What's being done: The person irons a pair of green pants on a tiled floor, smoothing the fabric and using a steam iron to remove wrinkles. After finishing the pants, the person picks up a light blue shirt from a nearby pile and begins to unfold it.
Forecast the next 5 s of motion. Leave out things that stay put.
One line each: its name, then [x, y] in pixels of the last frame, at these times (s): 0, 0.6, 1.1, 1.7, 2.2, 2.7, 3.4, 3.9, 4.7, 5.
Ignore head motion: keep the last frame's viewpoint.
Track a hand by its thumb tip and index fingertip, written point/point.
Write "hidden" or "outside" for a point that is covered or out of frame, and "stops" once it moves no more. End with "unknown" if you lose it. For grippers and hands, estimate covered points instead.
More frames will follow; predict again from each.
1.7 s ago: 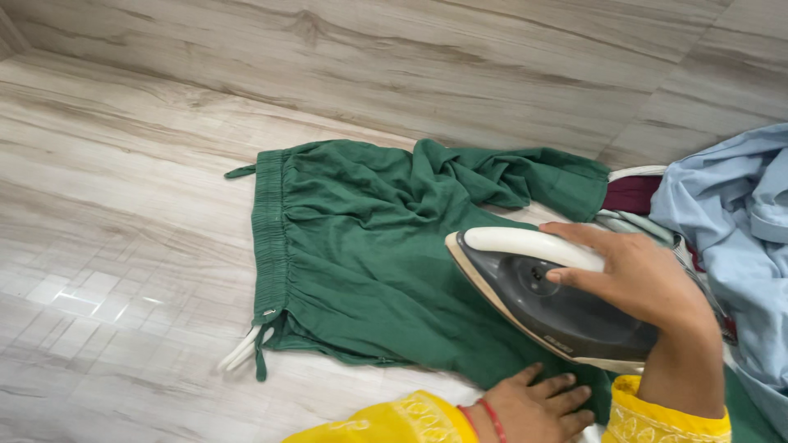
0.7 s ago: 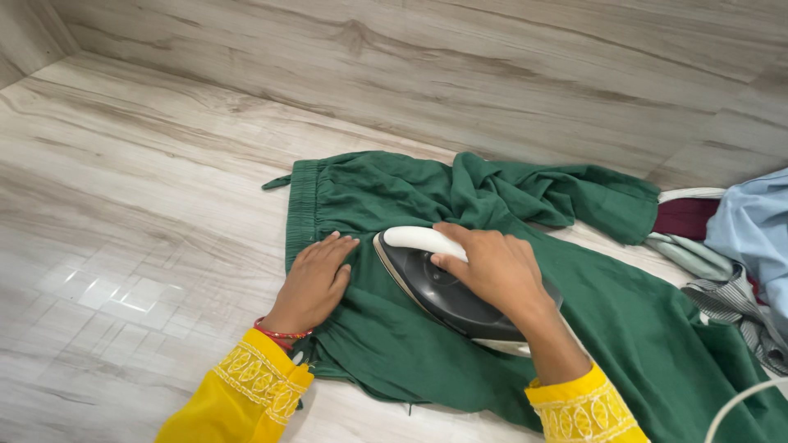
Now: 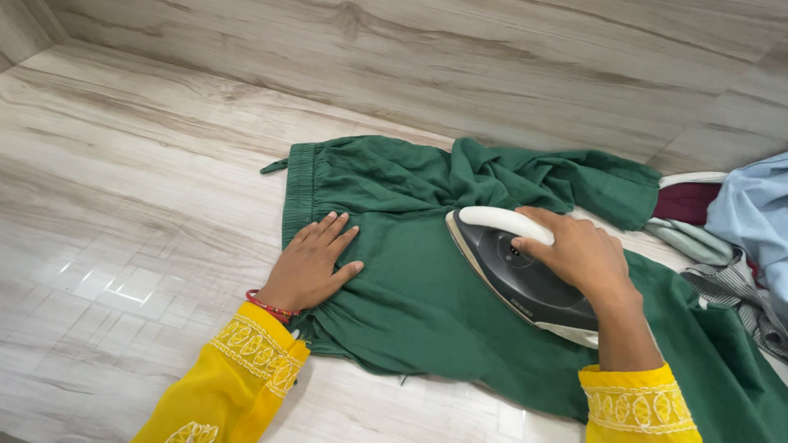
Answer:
grey and white steam iron: [523, 271] [587, 310] [707, 314] [697, 296] [755, 321] outside outside outside outside outside
green pants: [431, 271] [447, 234] [402, 274] [369, 247] [354, 251] [338, 228] [360, 243] [356, 218] [375, 240] [374, 247]
left hand: [358, 266]/[353, 228] [476, 297]/[484, 257] [361, 321]/[374, 268] [524, 325]/[531, 275] [453, 426]/[467, 390] [576, 180]/[575, 154] [612, 191]/[596, 176] [665, 168]/[672, 177] [570, 263]/[556, 245] [670, 269]/[661, 262]
right hand: [512, 252]/[516, 216] [579, 301]/[578, 261] [711, 297]/[736, 261] [708, 279]/[726, 240] [766, 301]/outside outside outside outside outside outside

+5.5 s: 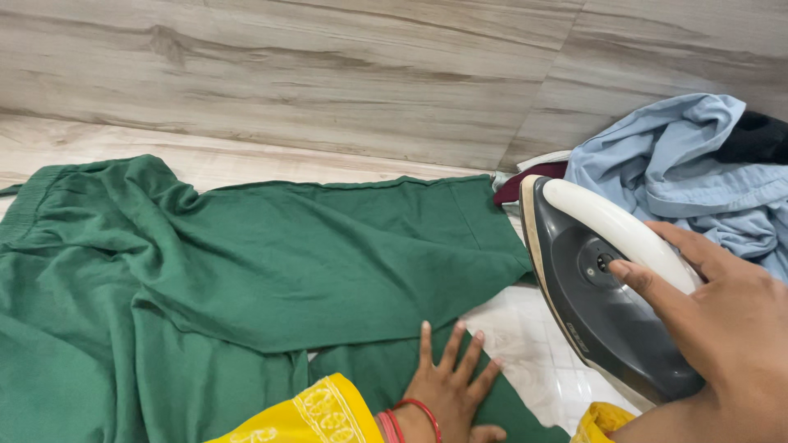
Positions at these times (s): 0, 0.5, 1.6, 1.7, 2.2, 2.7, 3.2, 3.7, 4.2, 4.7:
grey and white steam iron: [611, 283] [521, 264] [466, 243] [461, 226] [416, 228] [406, 292] [387, 340] [525, 276] [570, 248] [463, 274]
green pants: [222, 302] [198, 307] [184, 306] [179, 305] [172, 307] [181, 308] [161, 306] [166, 297] [200, 297] [229, 307]
left hand: [494, 434]/[491, 364] [424, 300]/[429, 271] [344, 301]/[332, 248] [345, 301]/[331, 248] [340, 283]/[328, 242] [304, 257]/[303, 230] [282, 255]/[282, 225] [299, 261]/[288, 223] [475, 305]/[469, 257] [429, 424]/[429, 399]
right hand: [617, 268]/[658, 233] [509, 237]/[521, 199] [456, 226]/[459, 198] [450, 200]/[467, 177] [397, 204]/[408, 178] [427, 295]/[393, 263] [413, 355]/[373, 323] [515, 245]/[524, 220] [568, 228]/[593, 193] [447, 253]/[451, 213]

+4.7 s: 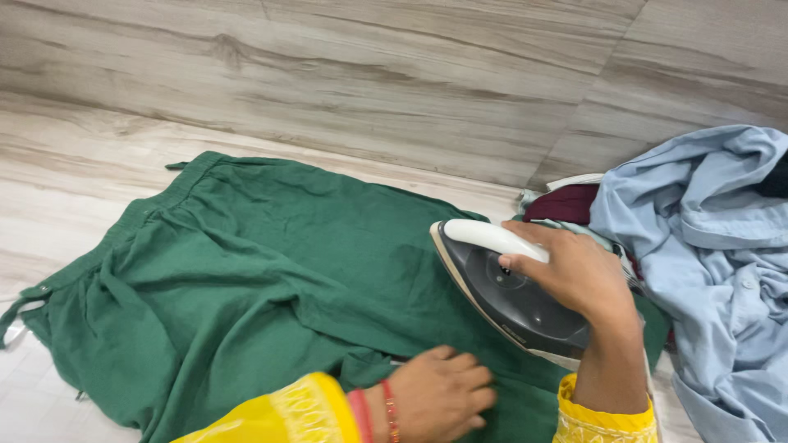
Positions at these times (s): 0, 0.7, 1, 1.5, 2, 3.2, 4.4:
grey and white steam iron: [517, 285] [466, 259] [433, 299] [392, 272] [288, 265] [455, 258] [283, 254]
green pants: [295, 295] [292, 288] [314, 302] [306, 304] [319, 310] [338, 301] [366, 342]
left hand: [472, 429]/[473, 405] [412, 324]/[397, 316] [343, 255]/[334, 217] [335, 250]/[326, 211] [314, 213]/[319, 203] [465, 372]/[464, 322] [357, 286]/[356, 253]
right hand: [503, 263]/[509, 224] [478, 236]/[486, 208] [461, 284]/[453, 249] [442, 268]/[425, 231] [360, 255]/[344, 223] [484, 231]/[501, 198] [352, 224]/[352, 193]

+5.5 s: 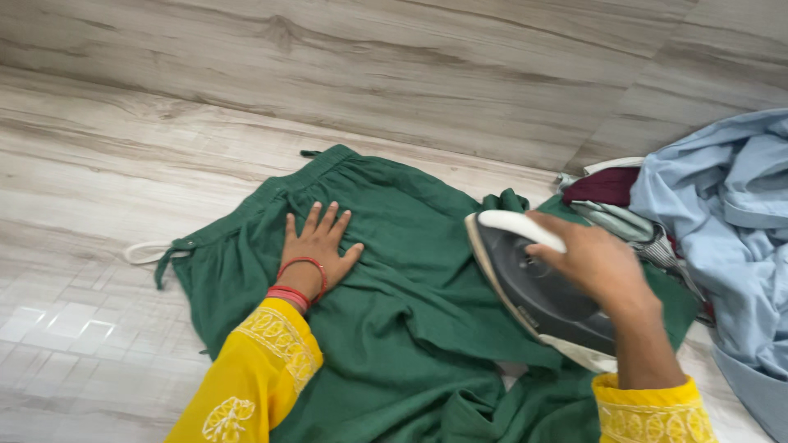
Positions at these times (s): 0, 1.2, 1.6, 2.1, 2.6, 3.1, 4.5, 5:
grey and white steam iron: [542, 281] [544, 330] stops
green pants: [394, 302] [398, 286] [387, 278] [436, 288] [502, 303] [527, 257] outside [186, 234]
left hand: [357, 248]/[345, 211] [389, 198]/[392, 184] [226, 261]/[193, 243] [325, 215]/[332, 185] [362, 231]/[370, 207] [392, 185]/[422, 177] outside [167, 208]/[134, 186]
right hand: [531, 253]/[536, 212] [623, 310]/[637, 283] outside/[271, 378] [438, 228]/[443, 196] [563, 266]/[586, 194] [638, 223]/[655, 220] [62, 222]/[69, 118] [242, 243]/[256, 206]

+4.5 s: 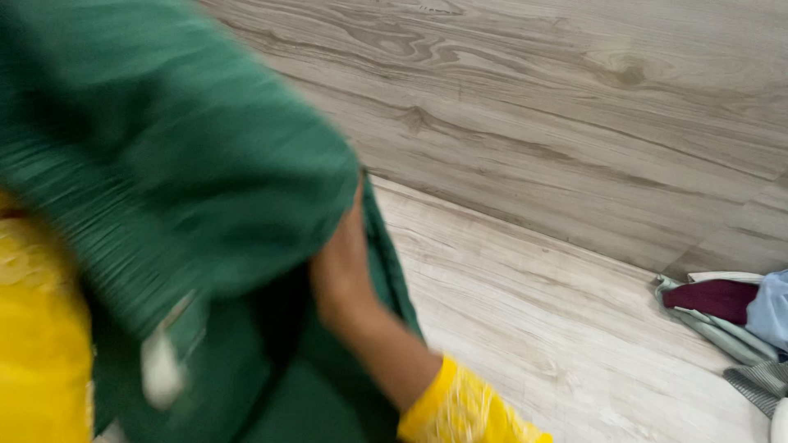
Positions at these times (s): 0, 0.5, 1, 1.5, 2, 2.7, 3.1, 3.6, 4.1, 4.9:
green pants: [215, 215] [302, 268] [305, 268] [291, 269] [289, 254] [269, 287] [260, 292] [257, 290] [251, 297] [245, 309]
left hand: [232, 100]/[212, 78] [293, 242]/[272, 218] [293, 249]/[273, 227] [313, 330]/[319, 334] [346, 263]/[364, 260] [95, 418]/[22, 385] outside [287, 336]/[293, 310] outside/[186, 413] [228, 270]/[199, 243]
right hand: [304, 252]/[313, 178] [349, 286]/[365, 256] [353, 294]/[362, 262] [431, 334]/[433, 345] [389, 328]/[393, 336] outside outside/[311, 416] outside outside [295, 327]/[307, 282]

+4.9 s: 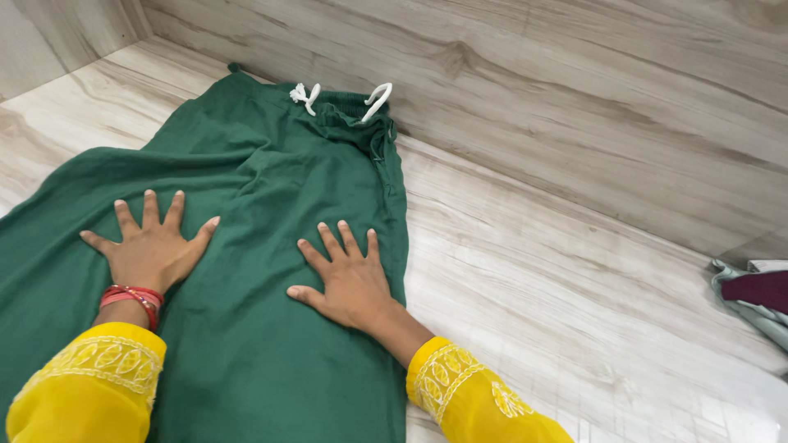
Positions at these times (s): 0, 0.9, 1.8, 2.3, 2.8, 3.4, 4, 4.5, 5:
green pants: [240, 265] [219, 238] [265, 228] [273, 199] stops
light blue shirt: outside outside outside outside outside outside [741, 382] [741, 387] outside
black garment: hidden hidden hidden outside outside outside [760, 288] [715, 265] outside
left hand: [212, 225]/[176, 193] [176, 159]/[160, 143] [287, 147]/[259, 116] [406, 185]/[399, 146] [719, 408]/[697, 358] [716, 390]/[703, 324] [601, 351]/[601, 328] [617, 356]/[618, 336] [627, 323]/[629, 336]
right hand: [291, 293]/[303, 240] [291, 188]/[311, 150] [355, 197]/[373, 155] [675, 351]/[705, 336] outside outside outside [761, 287]/[780, 293] outside

